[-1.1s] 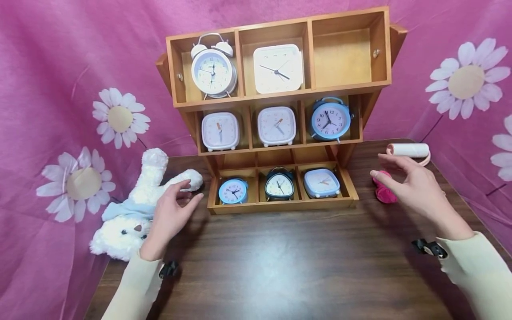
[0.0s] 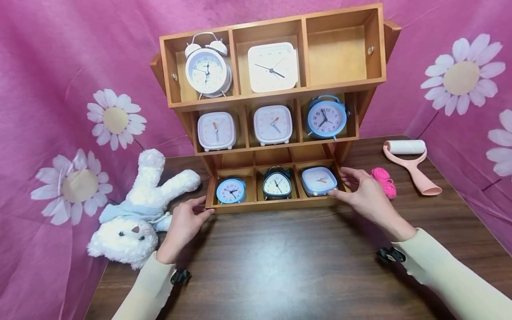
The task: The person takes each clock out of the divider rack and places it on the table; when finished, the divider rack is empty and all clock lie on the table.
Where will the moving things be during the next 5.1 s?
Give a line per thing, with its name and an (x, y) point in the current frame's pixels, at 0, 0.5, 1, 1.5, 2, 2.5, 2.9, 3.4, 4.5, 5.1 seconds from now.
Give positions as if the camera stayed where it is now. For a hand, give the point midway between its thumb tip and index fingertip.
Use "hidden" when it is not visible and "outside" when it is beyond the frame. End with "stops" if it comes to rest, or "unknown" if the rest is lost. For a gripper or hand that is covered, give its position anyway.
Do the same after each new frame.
light blue square clock: (318, 181) (318, 181) (317, 180) (314, 179) (314, 178) (316, 177) (320, 172) (330, 175) (405, 211) (414, 218)
right hand: (342, 181) (335, 181) (328, 178) (323, 182) (324, 179) (325, 179) (329, 174) (339, 176) (414, 213) (424, 219)

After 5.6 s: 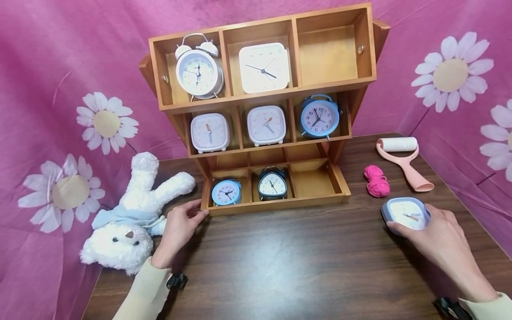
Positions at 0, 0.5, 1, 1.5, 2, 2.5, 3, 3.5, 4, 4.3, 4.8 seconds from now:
right hand: (414, 216) (424, 210) (399, 195) (352, 184) (326, 180) (306, 182) (289, 183) (283, 182) (279, 182) (276, 184) (272, 186)

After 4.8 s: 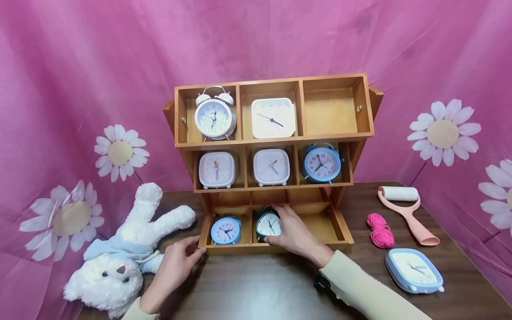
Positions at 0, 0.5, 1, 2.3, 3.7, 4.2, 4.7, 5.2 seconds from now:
dark green alarm clock: (270, 225) (269, 225) (269, 223) (298, 236) (366, 277) (364, 275) stops
right hand: (274, 222) (272, 224) (272, 223) (299, 234) (365, 277) (364, 274) (364, 274) (361, 266)

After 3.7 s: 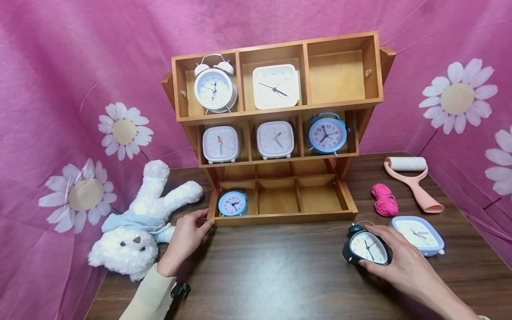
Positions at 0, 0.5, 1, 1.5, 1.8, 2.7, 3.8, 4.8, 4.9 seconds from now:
right hand: (368, 247) (367, 244) (367, 244) (365, 237) (354, 232) (292, 207) (240, 201) stops

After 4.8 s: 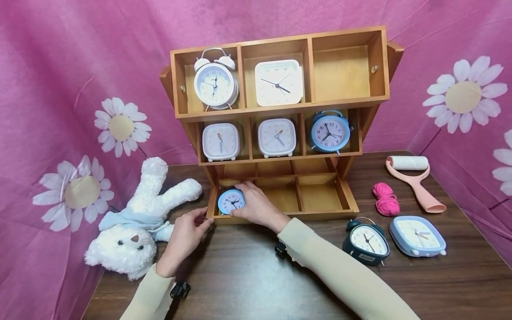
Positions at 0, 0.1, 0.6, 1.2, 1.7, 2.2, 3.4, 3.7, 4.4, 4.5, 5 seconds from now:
blue round twin-bell alarm clock: (232, 202) (232, 202) (231, 202) (232, 202) (232, 202) (231, 201) (232, 196) (243, 204) (283, 225) (288, 228) (304, 242)
right hand: (236, 200) (236, 199) (236, 198) (233, 199) (232, 199) (233, 200) (234, 194) (245, 201) (284, 219) (289, 222) (306, 237)

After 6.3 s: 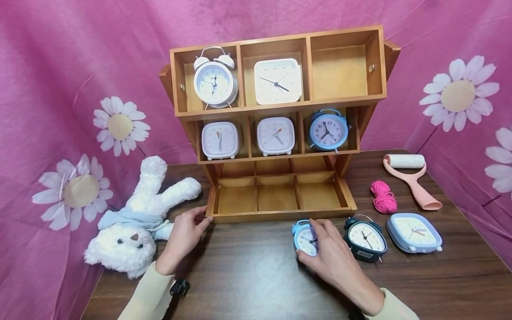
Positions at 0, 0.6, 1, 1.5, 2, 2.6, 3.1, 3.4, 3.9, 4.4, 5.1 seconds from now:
blue round twin-bell alarm clock: (328, 131) (328, 131) (328, 131) (328, 131) (328, 131) (328, 131) (328, 132) (328, 132) (330, 131) (336, 131) (337, 150)
right hand: (310, 238) (312, 233) (322, 214) (334, 191) (341, 157) (344, 137) (338, 133) (337, 132) (339, 131) (345, 131) (348, 151)

